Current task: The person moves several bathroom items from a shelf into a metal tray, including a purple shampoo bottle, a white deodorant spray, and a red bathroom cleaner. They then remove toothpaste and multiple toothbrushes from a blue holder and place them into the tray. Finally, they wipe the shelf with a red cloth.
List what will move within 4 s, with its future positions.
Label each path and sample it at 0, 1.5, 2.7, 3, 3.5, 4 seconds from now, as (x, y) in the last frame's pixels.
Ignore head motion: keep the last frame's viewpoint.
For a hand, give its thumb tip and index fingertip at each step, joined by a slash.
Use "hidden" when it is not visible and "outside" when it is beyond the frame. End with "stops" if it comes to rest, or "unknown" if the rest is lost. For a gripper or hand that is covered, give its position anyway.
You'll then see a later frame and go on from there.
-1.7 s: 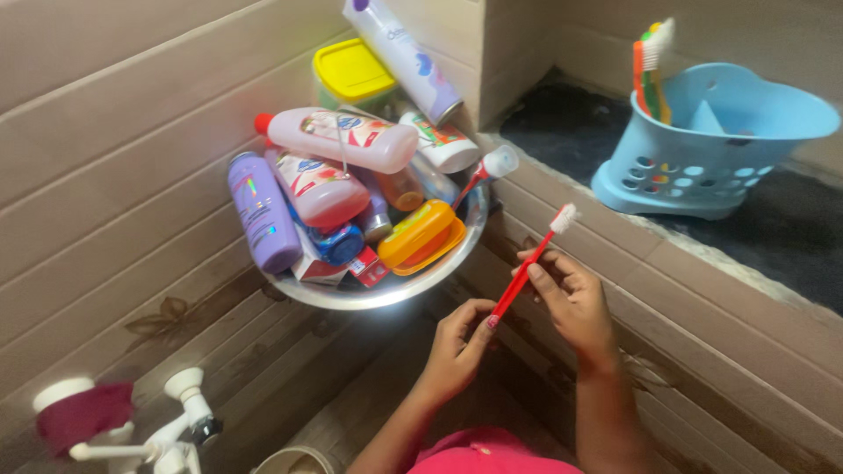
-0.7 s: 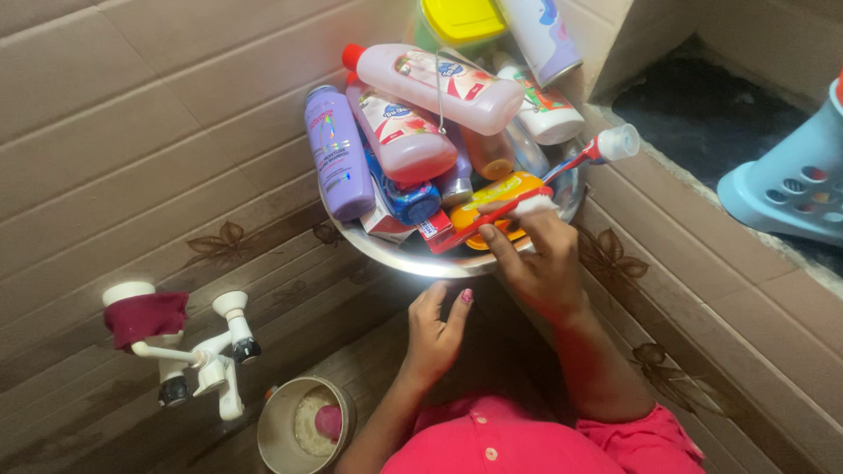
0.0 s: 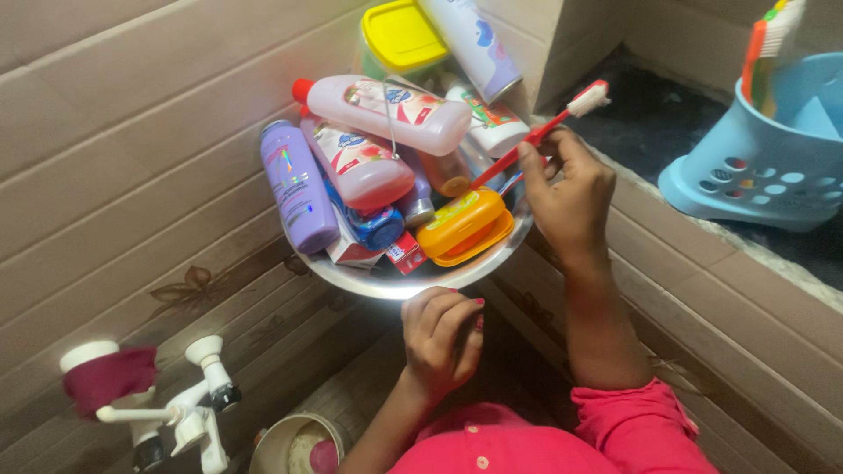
red toothbrush: (536, 137) (480, 198) stops
yellow toothbrush: (768, 92) (768, 92) (743, 102) (728, 108) (738, 100) (785, 88)
left hand: (478, 319)/(474, 304) (555, 309)/(559, 279) (754, 217)/(791, 141) (738, 216)/(763, 134) (730, 214)/(764, 137) (731, 222)/(766, 141)
right hand: (523, 145)/(536, 135) (574, 219)/(615, 162) (759, 98)/(771, 81) (748, 111)/(753, 93) (745, 119)/(741, 96) (786, 91)/(788, 81)

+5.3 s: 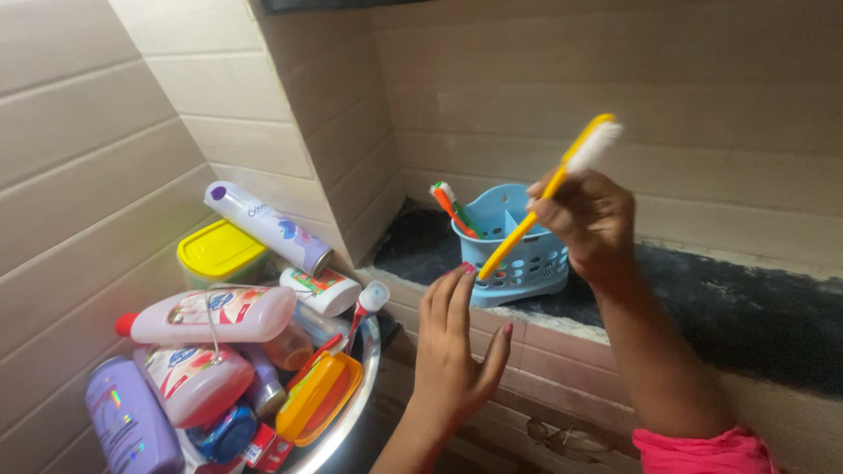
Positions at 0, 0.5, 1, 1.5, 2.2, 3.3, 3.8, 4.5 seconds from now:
yellow toothbrush: (544, 200) (440, 289) (386, 349) (372, 376) (318, 394) (312, 451) stops
left hand: (503, 328)/(467, 269) (430, 373)/(428, 352) (407, 416)/(405, 408) (396, 452)/(381, 440) outside/(251, 473) (417, 464)/(404, 439) (475, 342)/(466, 321) (476, 293)/(447, 257)
right hand: (537, 206)/(539, 194) (436, 301)/(429, 287) (374, 371)/(365, 343) (360, 386)/(350, 369) (307, 411)/(310, 391) (408, 403)/(406, 367) (497, 272)/(497, 257) (446, 224)/(460, 216)

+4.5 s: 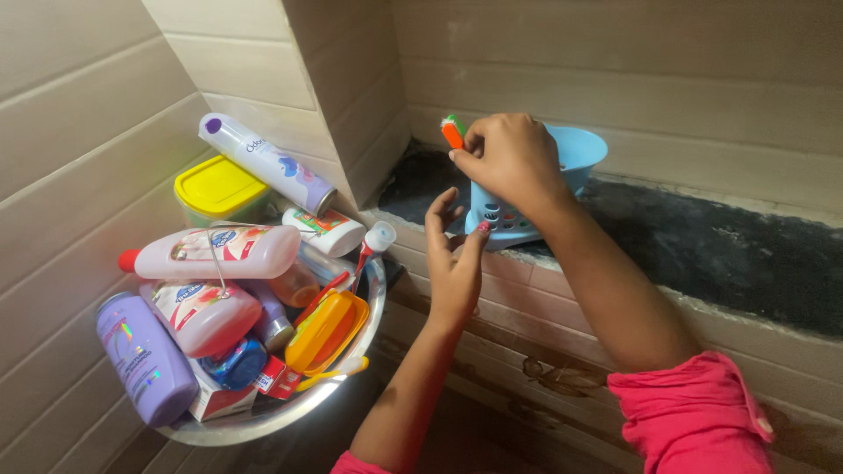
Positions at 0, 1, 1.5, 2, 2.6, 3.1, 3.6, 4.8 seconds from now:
orange toothbrush: (458, 145) (548, 166) (494, 260) (443, 317) (302, 343) (229, 378) (258, 403) (258, 403)
green toothbrush: (457, 125) (457, 125) (457, 125) (457, 125) (457, 125) (457, 125) (457, 125) (467, 155)
left hand: (483, 229)/(454, 192) (505, 234)/(481, 192) (495, 323)/(496, 311) (436, 397)/(424, 378) (277, 423)/(234, 413) (247, 426)/(186, 425) (258, 429)/(187, 418) (489, 279)/(465, 238)
right hand: (454, 156)/(469, 149) (567, 137)/(584, 123) (497, 243)/(490, 214) (438, 338)/(429, 302) (309, 349)/(310, 333) (233, 395)/(229, 380) (255, 381)/(247, 360) (482, 165)/(486, 144)

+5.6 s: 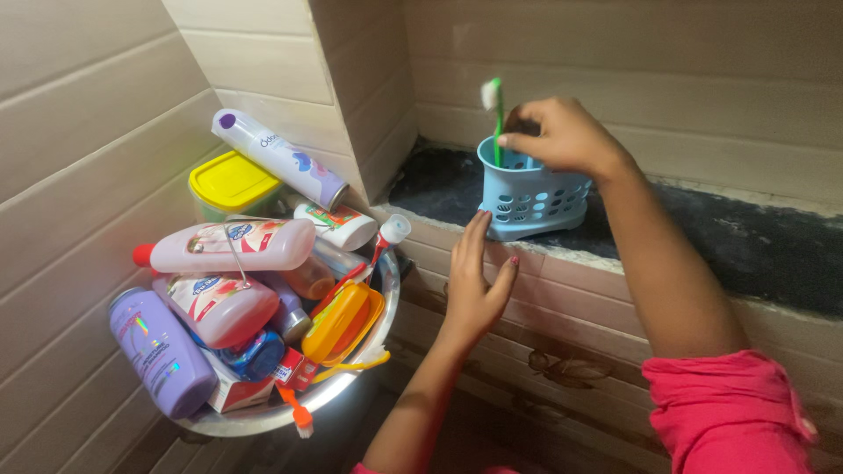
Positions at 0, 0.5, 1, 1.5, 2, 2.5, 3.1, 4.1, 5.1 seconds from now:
green toothbrush: (498, 142) (539, 106) (421, 241) (382, 271) (383, 290) stops
blue plastic toothbrush holder: (536, 187) (536, 187) (536, 187) (536, 187) (536, 187) (536, 187) (555, 204) (376, 183) (269, 182)
left hand: (510, 261)/(485, 212) (486, 280)/(464, 233) (462, 330)/(450, 299) (441, 367)/(433, 347) (454, 364)/(446, 341) (489, 298)/(472, 266) (529, 276)/(485, 228) (446, 436)/(416, 404) (314, 441)/(284, 423)
right hand: (507, 146)/(510, 135) (544, 114)/(542, 102) (433, 245)/(427, 229) (398, 271)/(395, 255) (421, 297)/(422, 261) (555, 227)/(614, 158) (568, 237)/(613, 211) (418, 201)/(449, 161) (297, 191)/(301, 131)

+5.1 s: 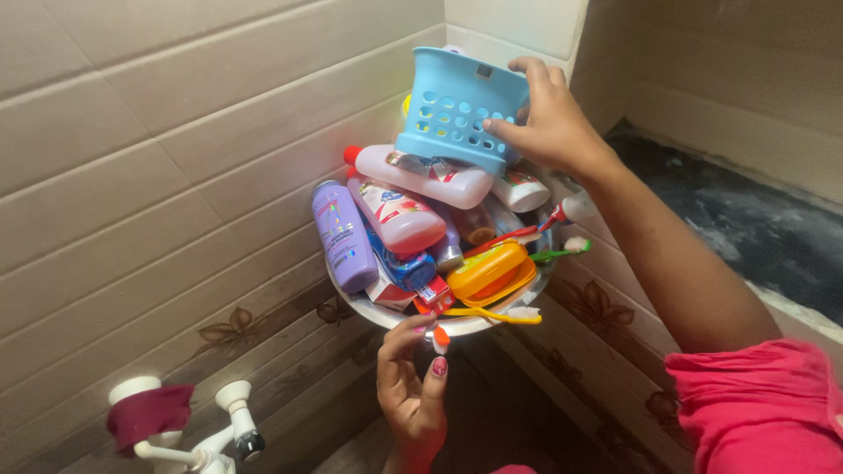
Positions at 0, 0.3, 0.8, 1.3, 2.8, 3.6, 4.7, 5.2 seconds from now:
blue plastic toothbrush holder: (464, 112) (466, 115) (472, 147) stops
dark red cloth: (149, 413) (149, 413) (149, 413) (149, 413) (149, 413) (158, 397) (321, 404) (455, 424)
left hand: (441, 360)/(422, 333) (442, 366)/(423, 339) (434, 339)/(413, 314) (426, 320)/(403, 300) (220, 447)/(214, 431) (167, 417)/(167, 407) (311, 412)/(282, 384) (441, 432)/(441, 419)
right hand: (488, 128)/(513, 68) (496, 136)/(523, 72) (513, 206)/(518, 145) (543, 230)/(535, 175) (183, 447)/(171, 429) (167, 406)/(162, 398) (325, 406)/(323, 378) (451, 456)/(459, 390)

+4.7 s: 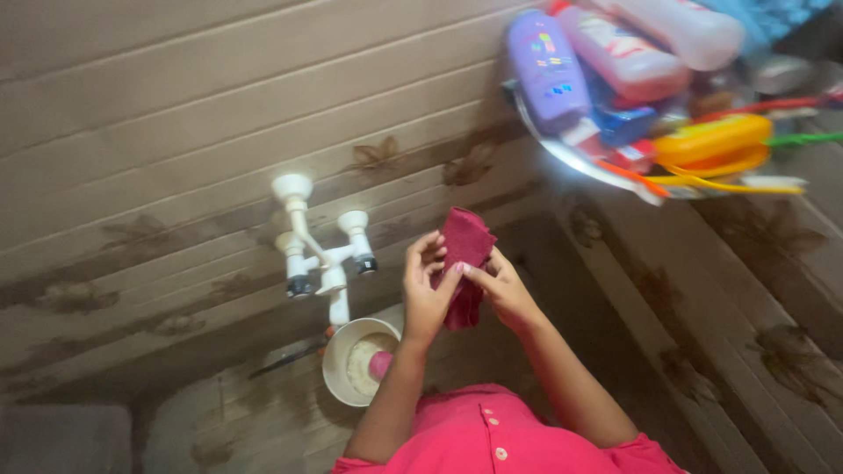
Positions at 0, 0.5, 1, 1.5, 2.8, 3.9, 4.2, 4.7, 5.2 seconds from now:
dark red cloth: (465, 263) (598, 317) (701, 381) (782, 396) outside hidden hidden hidden hidden
left hand: (460, 266)/(438, 234) (588, 319)/(590, 309) (699, 384)/(705, 362) (741, 345)/(768, 336) outside unknown
right hand: (468, 267)/(463, 243) (593, 343)/(607, 290) (713, 378)/(730, 341) (839, 432)/outside outside unknown

